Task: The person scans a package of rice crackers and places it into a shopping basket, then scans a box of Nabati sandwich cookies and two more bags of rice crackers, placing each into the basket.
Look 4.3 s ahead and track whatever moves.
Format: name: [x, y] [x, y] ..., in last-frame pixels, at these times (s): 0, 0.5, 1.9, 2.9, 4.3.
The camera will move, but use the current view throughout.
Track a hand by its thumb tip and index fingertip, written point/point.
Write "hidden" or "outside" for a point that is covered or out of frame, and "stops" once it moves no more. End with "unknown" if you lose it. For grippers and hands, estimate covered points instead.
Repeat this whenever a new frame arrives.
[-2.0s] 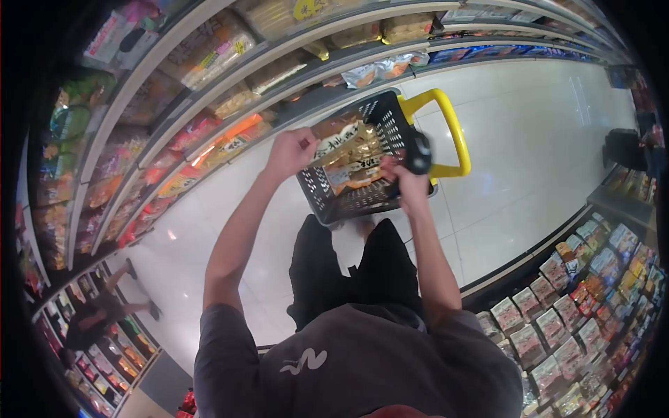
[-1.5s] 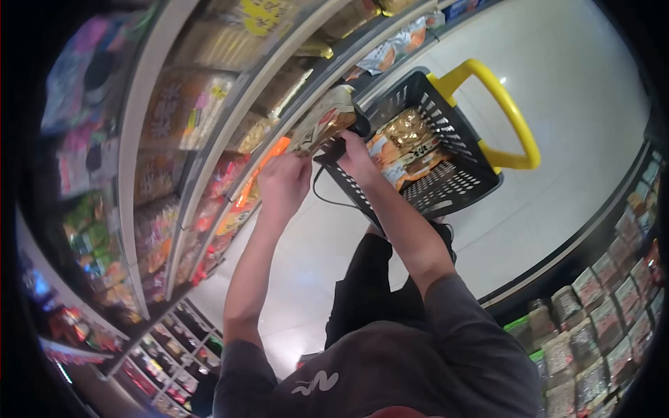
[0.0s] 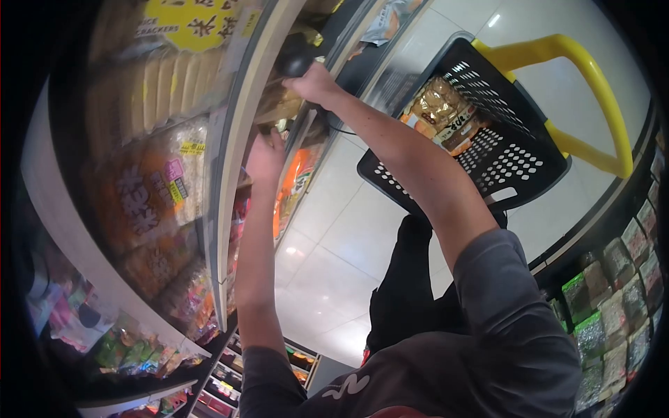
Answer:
black barcode scanner: [296, 57] [282, 65] [342, 59] [428, 134] [464, 203]
left hand: [278, 134]/[255, 126] [290, 135]/[261, 130] [279, 128]/[267, 133] [293, 43]/[287, 54] [304, 69]/[295, 71]
right hand: [283, 85]/[287, 77] [292, 78]/[293, 69] [335, 84]/[335, 81] [412, 160]/[402, 134] [457, 233]/[443, 203]

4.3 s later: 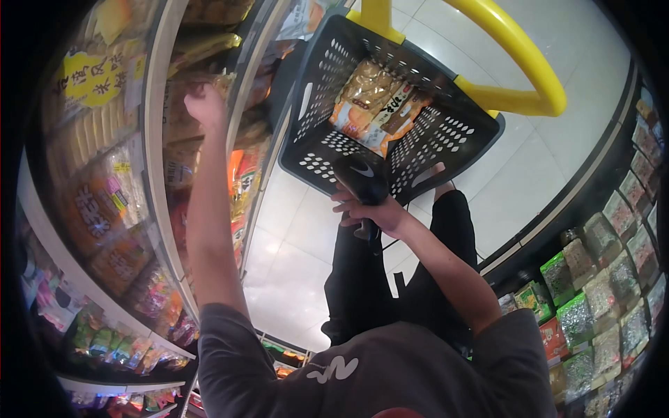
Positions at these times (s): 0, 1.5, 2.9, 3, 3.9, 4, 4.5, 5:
black barcode scanner: [362, 183] [442, 240] [281, 278] [259, 281] [282, 395] [304, 402] outside [382, 400]
gold and brown bag of rice crackers: [382, 99] [368, 129] [290, 202] [294, 204] [329, 271] [321, 304] [303, 357] [331, 345]
left hand: [208, 82]/[203, 84] [358, 123]/[351, 122] [278, 242]/[295, 227] [283, 240]/[311, 229] [307, 263]/[316, 247] [305, 289]/[308, 277] [321, 330]/[335, 321] [319, 321]/[323, 316]
right hand: [352, 215]/[340, 186] [431, 268]/[421, 243] [279, 306]/[276, 294] [266, 308]/[261, 298] [298, 404]/[285, 391] [321, 410]/[302, 398] outside [390, 405]/[385, 395]

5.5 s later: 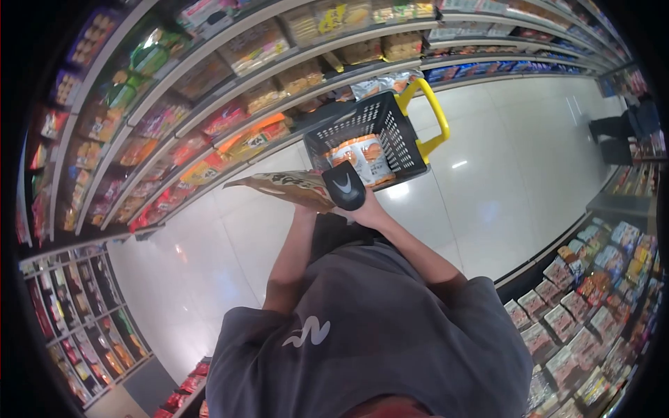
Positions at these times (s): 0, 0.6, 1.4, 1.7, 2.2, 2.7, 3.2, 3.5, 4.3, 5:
black barcode scanner: [344, 186] [360, 166] [358, 110] [372, 89] [397, 58] [383, 44] [384, 53] [380, 80] [357, 136] [403, 197]
gold and brown bag of rice crackers: [284, 188] [290, 169] [315, 112] [337, 87] [364, 59] [358, 51] [367, 52] [372, 51] [364, 53] [364, 53]
left hand: [285, 181]/[308, 169] [293, 170]/[312, 161] [306, 83]/[321, 82] [325, 72]/[336, 73] [340, 59]/[348, 57] [345, 51]/[346, 50] [350, 46]/[350, 48] [357, 49]/[354, 48] [362, 57]/[348, 54] [335, 178]/[332, 179]
right hand: [335, 207]/[338, 192] [346, 186]/[356, 175] [351, 119]/[361, 102] [362, 95]/[375, 85] [385, 56]/[387, 52] [370, 40]/[372, 42] [376, 49]/[376, 52] [373, 77]/[369, 80] [350, 136]/[346, 140] [395, 210]/[397, 214]

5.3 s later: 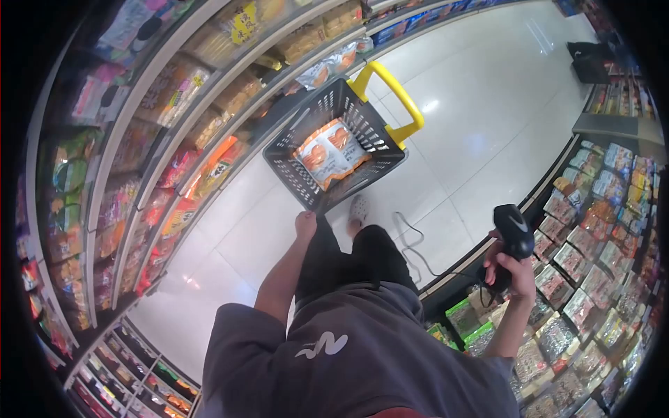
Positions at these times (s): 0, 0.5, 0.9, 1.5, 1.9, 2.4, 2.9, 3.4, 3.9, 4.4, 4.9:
black barcode scanner: [512, 235] [478, 233] [451, 99] [408, 81] [409, 91] [421, 125] [423, 145] [410, 220] [376, 232] [300, 201] [298, 193]
black shopping basket with yellow handle: [334, 146] [332, 151] [333, 144] [338, 149] [334, 145] [331, 141] [344, 132] [355, 140] stops
left hand: [314, 212]/[314, 213] [351, 197]/[351, 197] [334, 201]/[334, 205] [337, 252]/[338, 252] [314, 241]/[315, 239] [292, 248]/[295, 247] [304, 219]/[306, 219] [312, 232]/[308, 226] [299, 244]/[298, 239] [316, 207]/[327, 204] [316, 198]/[322, 197]
right hand: [495, 254]/[491, 232] [464, 241]/[462, 243] [441, 118]/[441, 119] [406, 105]/[408, 92] [414, 110]/[416, 97] [415, 145]/[420, 140] [410, 160]/[417, 156] [401, 236]/[406, 233] [370, 247]/[379, 242] [333, 262]/[333, 246] [384, 287]/[384, 286]

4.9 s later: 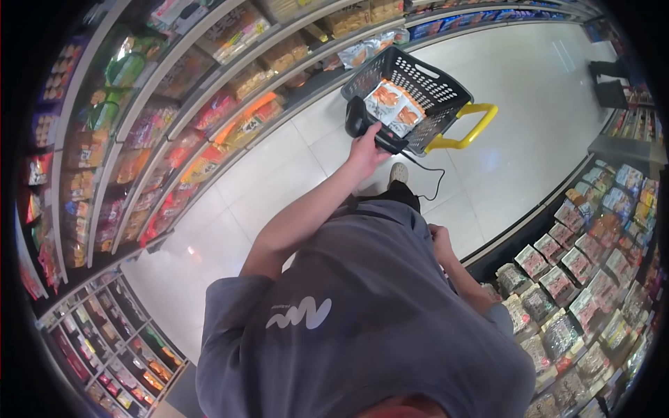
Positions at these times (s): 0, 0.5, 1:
black barcode scanner: [362, 120] [350, 122] [337, 128]
left hand: [379, 125]/[382, 129] [367, 126]/[369, 132] [360, 133]/[361, 134]
right hand: [421, 233]/[420, 234] [397, 215]/[395, 198] [401, 221]/[397, 205]

